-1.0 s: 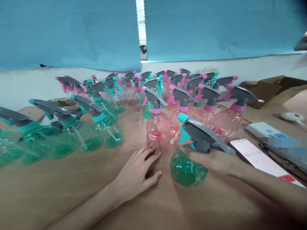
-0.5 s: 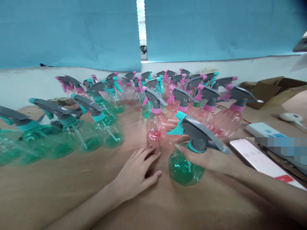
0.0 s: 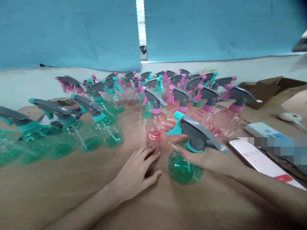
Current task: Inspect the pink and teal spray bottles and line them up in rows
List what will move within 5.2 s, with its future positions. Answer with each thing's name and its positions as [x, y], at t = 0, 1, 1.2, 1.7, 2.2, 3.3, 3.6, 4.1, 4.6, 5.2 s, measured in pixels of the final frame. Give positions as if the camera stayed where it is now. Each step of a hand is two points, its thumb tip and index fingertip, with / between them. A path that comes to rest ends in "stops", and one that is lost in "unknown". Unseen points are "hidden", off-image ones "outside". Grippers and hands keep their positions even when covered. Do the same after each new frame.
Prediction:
teal spray bottle: [188, 155] [180, 153] [176, 152] [169, 152] [166, 152] [131, 123] stops
pink spray bottle: [156, 119] [156, 119] [156, 119] [156, 119] [156, 119] [156, 119] [156, 121] [162, 132] [177, 154] [191, 156]
left hand: [159, 173]/[161, 154] [159, 170]/[161, 155] [156, 167]/[161, 156] [148, 167]/[153, 155] [147, 165]/[152, 155] [139, 139]/[124, 123] [138, 136]/[124, 122] [145, 150]/[137, 134] [179, 179]/[169, 145] [180, 187]/[171, 149]
right hand: [173, 147]/[173, 145] [163, 146]/[162, 146] [160, 143]/[159, 143] [155, 146]/[154, 145] [151, 147]/[154, 144] [160, 125]/[163, 114] [152, 124]/[155, 112] [156, 140]/[165, 125] [173, 165]/[175, 137] [181, 139]/[178, 127]

